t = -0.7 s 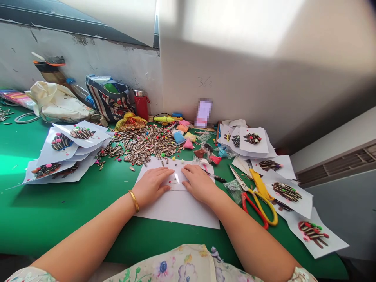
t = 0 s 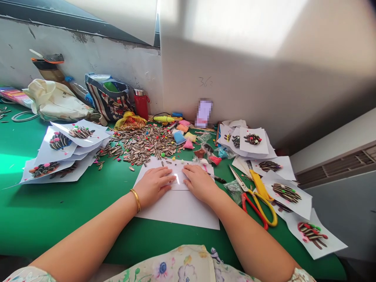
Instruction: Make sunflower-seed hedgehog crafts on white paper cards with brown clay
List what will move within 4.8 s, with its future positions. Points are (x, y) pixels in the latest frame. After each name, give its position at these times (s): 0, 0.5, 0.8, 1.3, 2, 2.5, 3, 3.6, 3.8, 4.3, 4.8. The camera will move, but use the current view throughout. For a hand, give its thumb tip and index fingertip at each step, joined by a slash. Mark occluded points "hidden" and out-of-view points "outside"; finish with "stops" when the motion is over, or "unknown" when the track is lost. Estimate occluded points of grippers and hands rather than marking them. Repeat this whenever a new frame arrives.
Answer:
small white card with hedgehog outline: (178, 178) (176, 190) (176, 187) (173, 188) (176, 187) stops
pink sculpting tool: (205, 168) (205, 168) hidden hidden hidden hidden hidden hidden hidden (205, 161) (206, 162)
left hand: (170, 185)/(176, 178) (166, 178)/(171, 176) (167, 177)/(169, 178) (171, 170)/(172, 171) (180, 162)/(181, 163) (183, 162)/(179, 163) (181, 161)/(180, 163) (179, 162)/(179, 163) (181, 161)/(178, 164) (179, 162)/(176, 164) (175, 174)/(172, 169)
right hand: (185, 180)/(181, 171) (180, 185)/(172, 183) (186, 178)/(181, 175) (185, 180)/(180, 179) (189, 175)/(185, 172) (192, 177)/(185, 172) (191, 177)/(183, 170) (193, 172)/(186, 163) (203, 165)/(196, 156) (208, 165)/(204, 162) (210, 168)/(208, 166)

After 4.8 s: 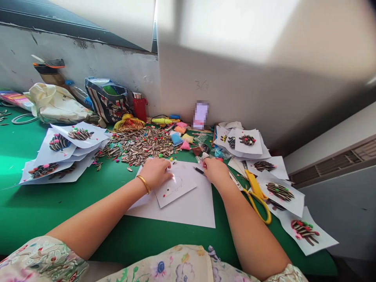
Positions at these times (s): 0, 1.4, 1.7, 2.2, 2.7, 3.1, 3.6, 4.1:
pink sculpting tool: (203, 163) (187, 173) (184, 192) (190, 200) (187, 206) stops
left hand: (172, 174)/(169, 169) (174, 170)/(172, 172) (173, 174)/(175, 168) (170, 175)/(177, 170) stops
right hand: (207, 168)/(205, 166) (188, 173)/(183, 174) (186, 196)/(181, 193) (185, 200)/(181, 197) (185, 204)/(180, 204) stops

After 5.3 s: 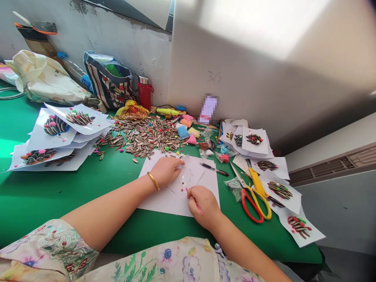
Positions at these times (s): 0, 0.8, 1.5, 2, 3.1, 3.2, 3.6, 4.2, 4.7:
small white card with hedgehog outline: (186, 178) (185, 178) (185, 177) (186, 177) (185, 178) (184, 179) (177, 185) (179, 182) (179, 182)
pink sculpting tool: (196, 202) (195, 201) (194, 202) (196, 203) (200, 198) (203, 190) (212, 170) (214, 167) (214, 167)
black pen: (214, 170) (214, 170) (214, 170) (214, 170) (214, 170) (214, 170) (206, 161) (217, 162) (217, 162)
left hand: (178, 168)/(183, 165) (177, 169)/(183, 164) (177, 169)/(182, 164) (177, 169)/(182, 164) (178, 169)/(183, 162) (179, 170)/(183, 161) (179, 171)/(181, 173) (175, 160)/(175, 159) (179, 161)/(179, 161)
right hand: (194, 199)/(190, 201) (194, 196)/(189, 197) (193, 196)/(187, 197) (195, 198)/(189, 200) (198, 191)/(194, 189) (202, 185)/(199, 182) (217, 176)/(208, 169) (187, 157)/(183, 154) (184, 161)/(182, 161)

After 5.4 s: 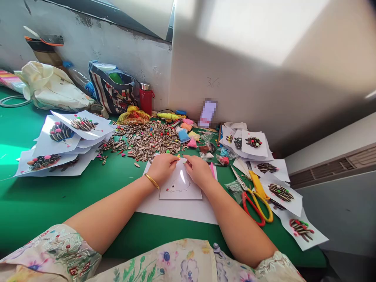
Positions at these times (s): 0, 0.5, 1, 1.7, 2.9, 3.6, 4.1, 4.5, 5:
small plastic bag of brown clay: (204, 149) (204, 149) (204, 149) (204, 149) (206, 147) (193, 162) (193, 164) stops
left hand: (177, 161)/(179, 161) (178, 164)/(179, 165) (179, 164)/(177, 167) (177, 165)/(178, 166) (180, 163)/(181, 162) (187, 164)/(187, 162) (188, 162)/(187, 167) (185, 161)/(184, 168) (184, 160)/(181, 169)
right hand: (187, 163)/(184, 157) (224, 155)/(220, 151) (218, 157)/(214, 154) (211, 156)/(208, 154) (206, 156)/(204, 149) (201, 168)/(202, 155) (190, 172)/(189, 159) (190, 175)/(187, 158) (191, 170)/(191, 166)

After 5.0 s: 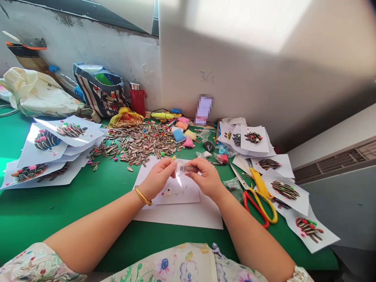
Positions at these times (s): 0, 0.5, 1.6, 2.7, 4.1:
left hand: (177, 162)/(174, 173) (179, 166)/(177, 174) (180, 165)/(179, 164) (183, 175)/(182, 172) (181, 173)/(183, 170)

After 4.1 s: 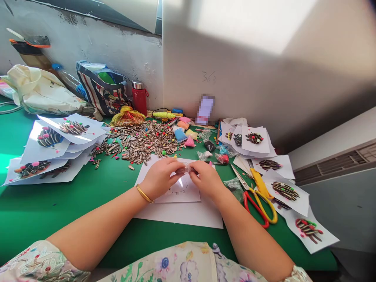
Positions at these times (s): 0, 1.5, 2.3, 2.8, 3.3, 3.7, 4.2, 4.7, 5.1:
small plastic bag of brown clay: (187, 168) (191, 161) (189, 153) stops
small lump of brown clay: hidden (172, 152) (179, 157) (184, 164) (186, 162) (184, 166) (183, 167) (183, 168) (187, 168)
left hand: (182, 172)/(184, 169) (170, 151)/(172, 148) (177, 156)/(179, 152) (185, 166)/(185, 163) (175, 155)/(181, 155) (186, 171)/(187, 161) (184, 165)/(187, 163) (185, 170)/(183, 166) (186, 172)/(188, 170)
right hand: (191, 172)/(188, 174) (195, 163)/(192, 163) (195, 163)/(192, 158) (184, 174)/(183, 168) (190, 167)/(188, 164) (188, 166)/(185, 167) (187, 170)/(184, 173) (187, 167)/(185, 170) (191, 166)/(188, 168)

